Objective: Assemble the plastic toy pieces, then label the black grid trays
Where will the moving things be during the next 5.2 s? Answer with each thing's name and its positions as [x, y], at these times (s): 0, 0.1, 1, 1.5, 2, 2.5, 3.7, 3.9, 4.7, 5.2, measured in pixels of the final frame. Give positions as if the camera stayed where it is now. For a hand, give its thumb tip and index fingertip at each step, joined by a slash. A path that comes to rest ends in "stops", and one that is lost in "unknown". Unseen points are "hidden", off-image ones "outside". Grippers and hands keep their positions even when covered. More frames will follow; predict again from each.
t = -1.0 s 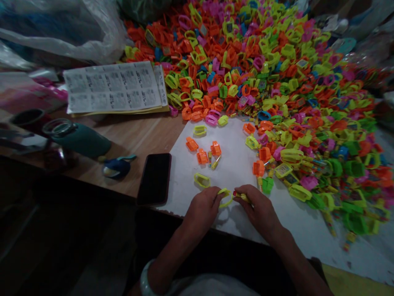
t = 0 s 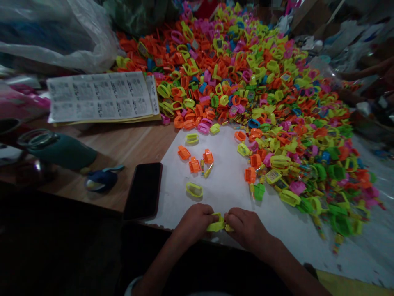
yellow plastic toy shell: [244, 150] [244, 150] [240, 148] [213, 186] [211, 201] [211, 209] hidden hidden hidden hidden
yellow plastic toy shell: [194, 191] [194, 191] [194, 191] [194, 191] [194, 191] [194, 191] [195, 193] [194, 194] [204, 194] [205, 208]
small yellow toy stick: hidden hidden hidden [233, 191] [223, 196] [220, 206] hidden hidden hidden hidden
small yellow toy stick: [207, 172] [207, 172] [207, 172] [207, 172] [207, 172] [207, 172] [205, 172] [207, 173] [214, 193] [214, 206]
left hand: [217, 217]/[212, 224] [217, 217]/[213, 225] [217, 194]/[219, 203] [211, 183]/[216, 185] [209, 198]/[210, 205] [209, 202]/[207, 213] [194, 191]/[195, 181] [190, 191]/[194, 182] [199, 190]/[202, 190] [200, 199]/[202, 207]
right hand: [227, 223]/[225, 223] [227, 224]/[226, 225] [249, 149]/[245, 148] [217, 196]/[222, 189] [225, 200]/[218, 194] [219, 215]/[216, 205] [209, 169]/[211, 166] [211, 177]/[205, 173] [219, 196]/[212, 190] [215, 209]/[211, 205]

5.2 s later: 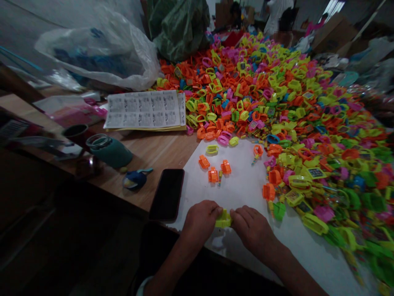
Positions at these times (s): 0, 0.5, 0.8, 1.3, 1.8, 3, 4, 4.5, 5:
yellow plastic toy shell: [223, 219] [275, 186] hidden hidden hidden hidden hidden hidden hidden
orange plastic toy shell: [213, 175] [213, 175] [212, 172] [215, 194] [223, 205] hidden hidden hidden hidden
orange plastic toy shell: [226, 169] [226, 169] [226, 169] [226, 169] [226, 169] [226, 169] [221, 159] [215, 163] [218, 183]
pink plastic toy shell: [223, 141] [223, 141] [223, 141] [223, 141] [223, 141] [223, 141] [223, 141] [223, 153] [225, 160]
yellow plastic toy shell: [212, 150] [212, 150] [212, 150] [212, 150] [212, 150] [212, 150] [212, 150] [200, 151] [200, 152]
yellow plastic toy shell: [234, 141] [234, 141] [234, 141] [234, 141] [234, 141] [234, 141] [234, 141] [212, 153] [213, 156]
small yellow toy stick: [233, 218] [293, 200] hidden hidden hidden hidden hidden hidden hidden
small yellow toy stick: [220, 176] [220, 176] [220, 176] [229, 191] [234, 204] hidden hidden hidden hidden
left hand: [219, 208]/[220, 217] [219, 185]/[221, 193] [214, 173]/[209, 172] [214, 202]/[221, 198] [219, 213]/[229, 207] [228, 169]/[224, 154] [230, 170]/[225, 154] [228, 175]/[220, 158] [221, 192]/[218, 176]
right hand: [233, 221]/[229, 217] [282, 199]/[285, 191] [244, 176]/[240, 173] [230, 195]/[226, 190] [236, 210]/[229, 201] unknown

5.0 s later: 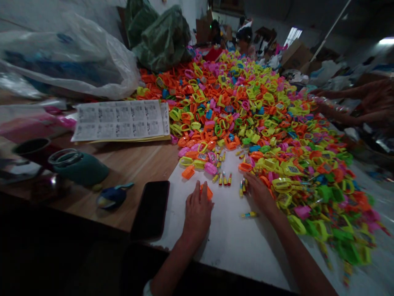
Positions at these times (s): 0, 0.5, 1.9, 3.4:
orange plastic toy shell: [206, 192] [208, 193] [216, 202] [219, 223]
bunch of yellow toy sticks: [244, 185] [246, 184] [229, 202] [231, 223]
left hand: [209, 201]/[206, 184] [210, 202]/[206, 187] [220, 208]/[218, 197] [217, 216]/[218, 224]
right hand: [252, 185]/[244, 174] [252, 185]/[249, 178] [224, 202]/[226, 202] [229, 227]/[225, 222]

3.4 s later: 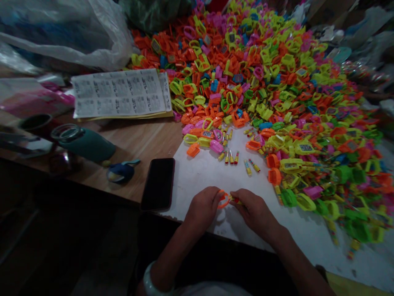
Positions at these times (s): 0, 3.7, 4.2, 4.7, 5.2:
pink plastic toy shell: [216, 146] hidden [241, 197] [235, 201] [229, 209]
bunch of yellow toy sticks: [236, 200] hidden [258, 204] [251, 206] [241, 214]

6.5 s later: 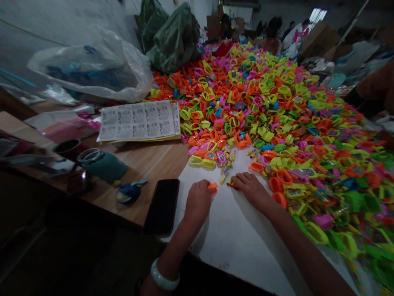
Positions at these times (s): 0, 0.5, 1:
orange plastic toy shell: [212, 188] [216, 199] [223, 208]
bunch of yellow toy sticks: [233, 184] [238, 195] [241, 222]
left hand: [212, 188]/[211, 188] [219, 204]/[217, 202] [223, 206]/[225, 198]
right hand: [238, 185]/[230, 180] [234, 199]/[229, 189] [228, 220]/[229, 217]

